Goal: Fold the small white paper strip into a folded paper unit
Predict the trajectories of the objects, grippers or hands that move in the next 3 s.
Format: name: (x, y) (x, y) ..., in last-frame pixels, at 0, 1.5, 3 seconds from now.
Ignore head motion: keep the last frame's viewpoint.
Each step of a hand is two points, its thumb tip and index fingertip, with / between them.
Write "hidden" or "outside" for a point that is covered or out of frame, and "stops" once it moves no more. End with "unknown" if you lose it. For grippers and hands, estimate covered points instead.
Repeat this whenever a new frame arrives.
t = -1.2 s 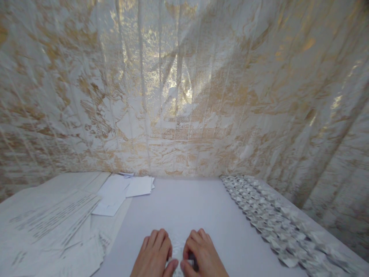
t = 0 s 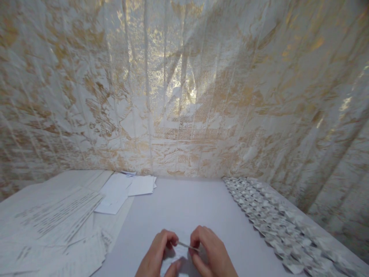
small white paper strip: (183, 249) (182, 263) (181, 261)
left hand: (175, 262)/(177, 246) (174, 256)/(174, 257) (177, 254)/(176, 257)
right hand: (189, 253)/(189, 253) (191, 259)/(190, 259) (191, 260)/(182, 256)

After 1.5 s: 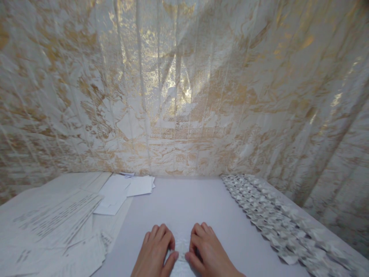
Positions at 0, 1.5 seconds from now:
right hand: (191, 256)/(189, 256) (190, 256)/(181, 253)

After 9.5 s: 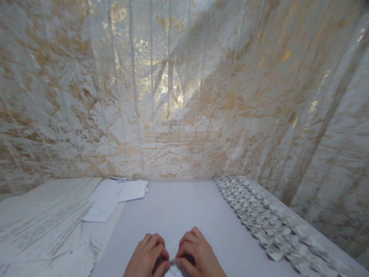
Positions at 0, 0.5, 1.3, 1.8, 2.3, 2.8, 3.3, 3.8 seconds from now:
small white paper strip: (173, 264) (173, 263) (178, 258) (175, 253) stops
left hand: (165, 262)/(166, 267) (166, 255)/(167, 261) (166, 260)/(177, 251) (169, 260)/(171, 253) (168, 260)/(170, 262) (167, 256)/(170, 257) (166, 259)/(175, 249) (172, 261)/(177, 254)
right hand: (177, 260)/(176, 263) (180, 255)/(179, 255) (190, 257)/(180, 246) (184, 255)/(180, 257) (184, 256)/(181, 259) (185, 254)/(181, 252) (187, 257)/(179, 250) (184, 259)/(177, 255)

